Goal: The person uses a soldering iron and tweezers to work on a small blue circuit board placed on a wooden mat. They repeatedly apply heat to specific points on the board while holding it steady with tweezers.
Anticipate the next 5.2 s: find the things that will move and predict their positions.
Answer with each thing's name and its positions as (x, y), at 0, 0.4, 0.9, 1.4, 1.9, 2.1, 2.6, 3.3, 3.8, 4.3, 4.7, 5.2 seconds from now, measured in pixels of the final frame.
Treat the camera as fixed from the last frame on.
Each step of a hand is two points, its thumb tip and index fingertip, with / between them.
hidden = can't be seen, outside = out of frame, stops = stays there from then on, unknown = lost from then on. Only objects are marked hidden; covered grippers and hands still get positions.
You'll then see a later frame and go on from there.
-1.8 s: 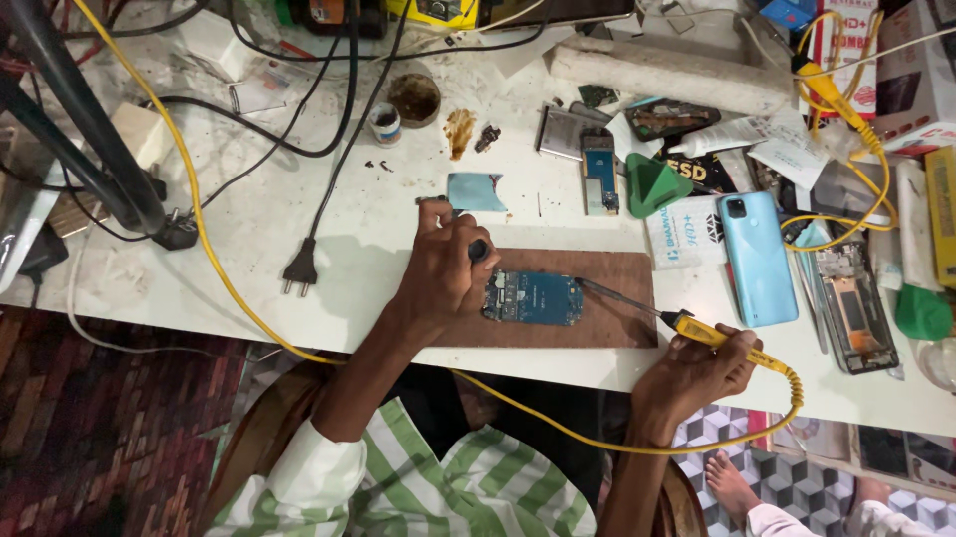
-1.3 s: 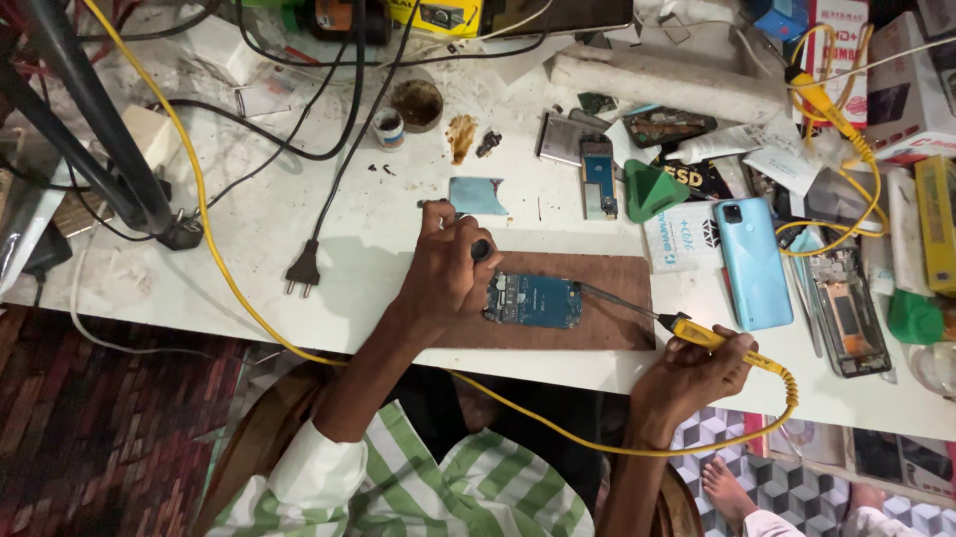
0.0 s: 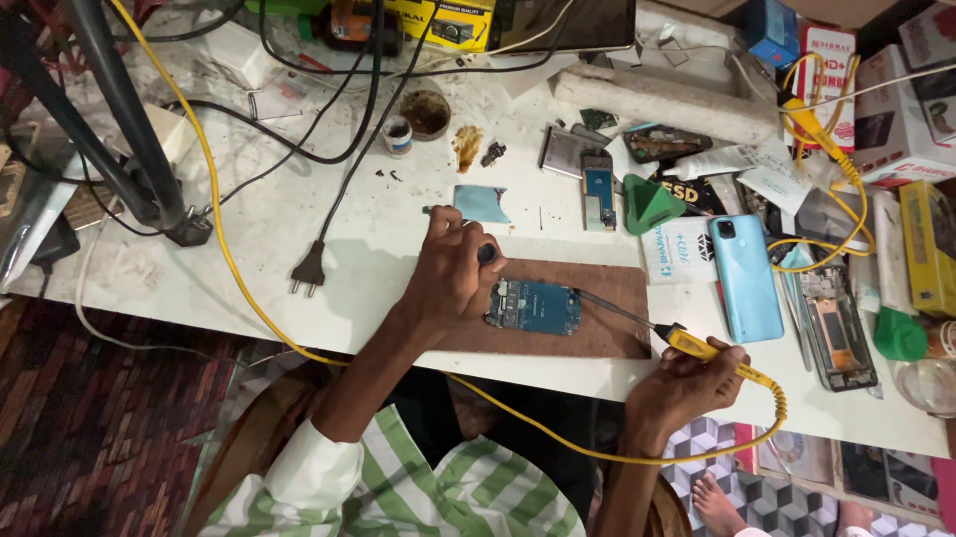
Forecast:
yellow soldering iron: (684, 342) (680, 340) (693, 354) (688, 356) (686, 350) (689, 354) (691, 362) (687, 350) (687, 351) (692, 368) (684, 364) (702, 373)
right hand: (747, 355)/(707, 351) (743, 353)/(706, 349) (753, 370)/(719, 362) (748, 370)/(715, 363) (740, 364)/(709, 358) (747, 366)/(717, 361) (752, 382)/(718, 371) (747, 363)/(713, 352) (748, 367)/(712, 359) (753, 385)/(719, 376) (748, 376)/(711, 372) (761, 397)/(732, 383)

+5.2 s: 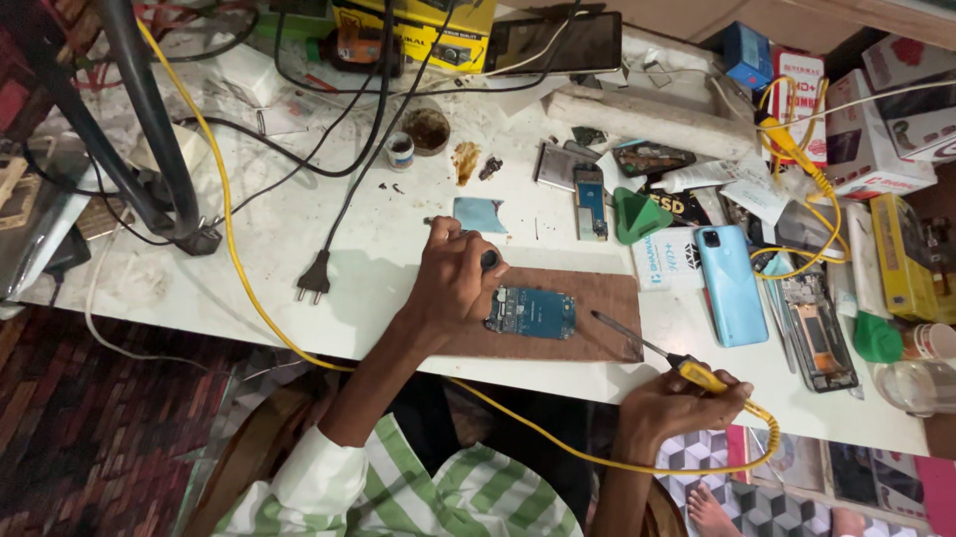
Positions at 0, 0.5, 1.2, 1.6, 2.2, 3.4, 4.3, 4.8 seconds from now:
yellow soldering iron: (696, 373) (686, 371) (688, 372) (687, 371) (682, 375) (673, 371) (698, 357) (612, 186)
left hand: (507, 266)/(491, 261) (507, 263)/(492, 262) (509, 260)/(492, 254) (509, 265)/(492, 254) (503, 260)/(487, 256) (504, 267)/(488, 260) (498, 260)/(486, 259) (486, 258)/(479, 258)
right hand: (753, 394)/(725, 382) (738, 377)/(723, 380) (745, 377)/(727, 379) (747, 383)/(722, 379) (737, 388)/(711, 385) (735, 377)/(703, 376) (757, 374)/(710, 373) (649, 192)/(627, 180)

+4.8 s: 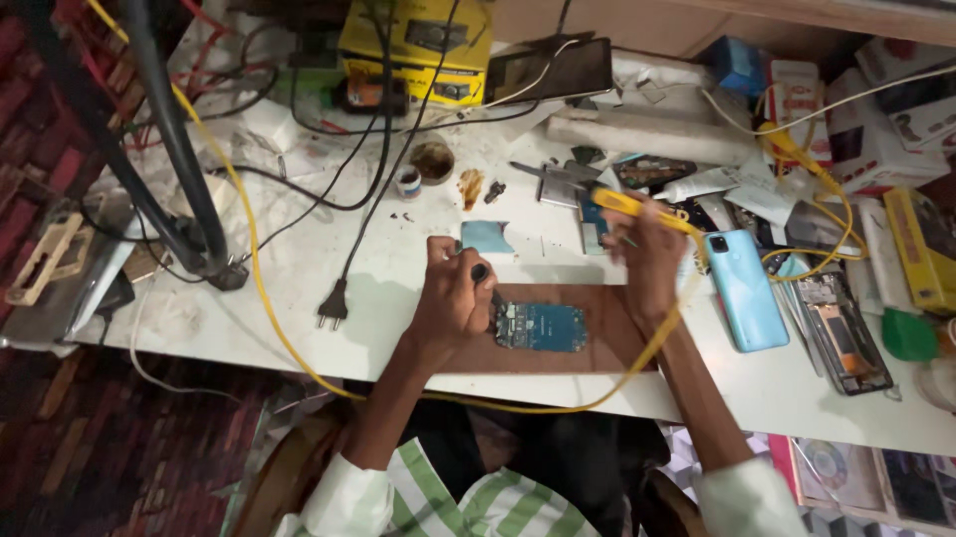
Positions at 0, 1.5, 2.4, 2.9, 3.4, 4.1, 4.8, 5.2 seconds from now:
yellow soldering iron: (612, 200) (571, 196) (694, 372) (699, 383) (692, 377) (693, 372) (709, 364) (707, 353)
right hand: (649, 203)/(628, 193) (611, 192)/(588, 203) (748, 370)/(718, 376) (758, 379)/(725, 385) (754, 373)/(719, 381) (752, 371)/(719, 379) (766, 355)/(735, 370) (763, 349)/(731, 357)

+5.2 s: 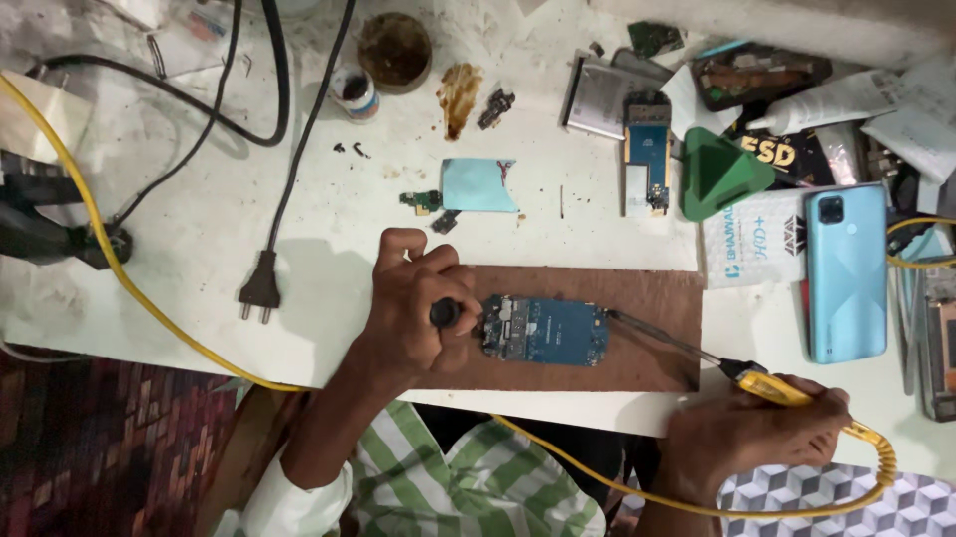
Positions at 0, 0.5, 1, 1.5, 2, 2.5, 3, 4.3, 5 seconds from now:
yellow soldering iron: (759, 383) (736, 373) (742, 373) (736, 379) (741, 374) (742, 369) (739, 370) (735, 365) (771, 376)
dark tweezers-like tool: (448, 313) (453, 308) (464, 289) (456, 299) (464, 295) (464, 294) (468, 293) stops
left hand: (466, 304)/(465, 294) (476, 302)/(463, 295) (481, 289)/(467, 271) (478, 297)/(466, 287) (487, 296)/(470, 286) (487, 294)/(469, 291) (491, 293)/(470, 289) (486, 291)/(465, 287) (481, 284)/(468, 267)
right hand: (843, 404)/(791, 396) (819, 381)/(754, 394) (820, 389)/(757, 389) (819, 393)/(761, 388) (827, 394)/(763, 388) (826, 387)/(765, 386) (819, 386)/(757, 381) (776, 389)/(747, 386) (869, 415)/(802, 400)

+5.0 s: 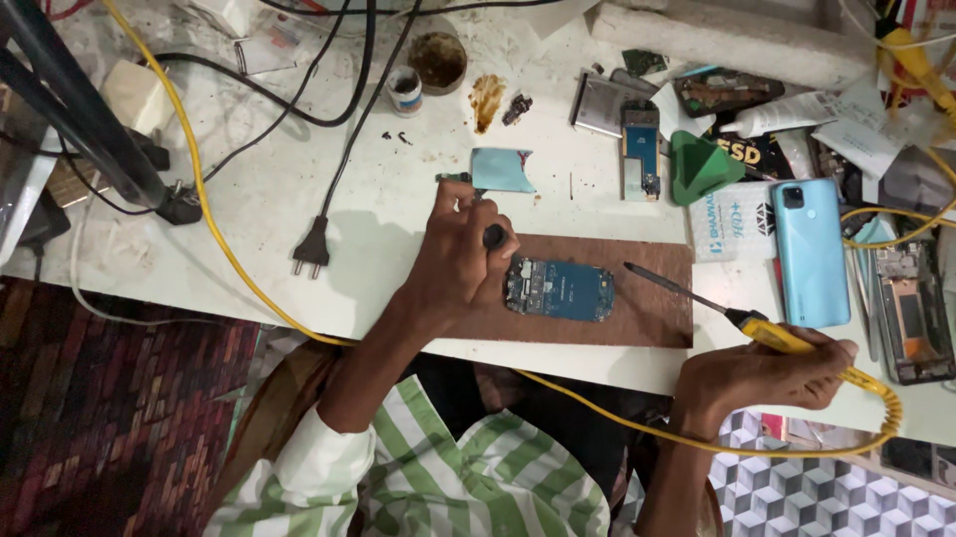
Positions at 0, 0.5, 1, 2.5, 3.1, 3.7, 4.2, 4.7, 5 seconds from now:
yellow soldering iron: (763, 330) (745, 335) (743, 334) (725, 341) (738, 338) (734, 341) stops
right hand: (849, 354)/(791, 350) (835, 350)/(787, 361) (840, 349)/(790, 354) (839, 363)/(779, 364) (826, 366)/(768, 354) (822, 370)/(768, 356) (828, 356)/(762, 366) (836, 365)/(763, 364) (833, 344)/(755, 337)

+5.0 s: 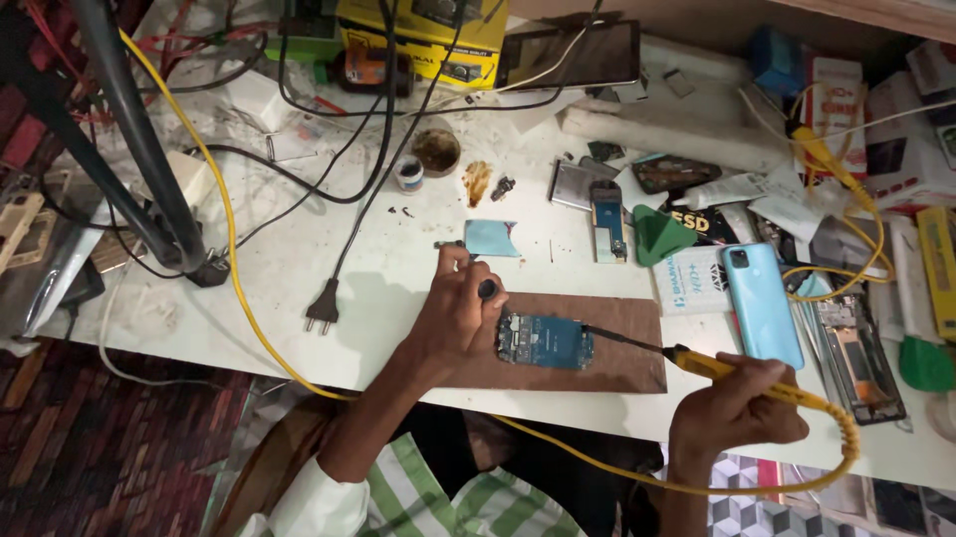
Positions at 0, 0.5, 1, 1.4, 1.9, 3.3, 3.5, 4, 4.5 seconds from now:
yellow soldering iron: (696, 362) (678, 339) (666, 339) (679, 248) (574, 185) (572, 200) (571, 191) (671, 228) (718, 371)
dark tweezers-like tool: (491, 294) (491, 292) (488, 287) (486, 281) (484, 282) (484, 279) (482, 280) (480, 275) (481, 283)
left hand: (504, 293)/(494, 282) (492, 282)/(488, 276) (489, 281)/(487, 276) (491, 276)/(484, 271) (487, 276)/(481, 267) (488, 270)/(481, 267) (487, 271)/(480, 268) (485, 268)/(477, 268) (485, 275)/(479, 271)
right hand: (778, 359)/(719, 363) (702, 318)/(699, 330) (685, 340)/(685, 345) (724, 268)/(704, 252) (600, 194)/(589, 176) (603, 197)/(586, 196) (600, 193)/(587, 195) (725, 244)/(693, 234) (788, 385)/(742, 382)

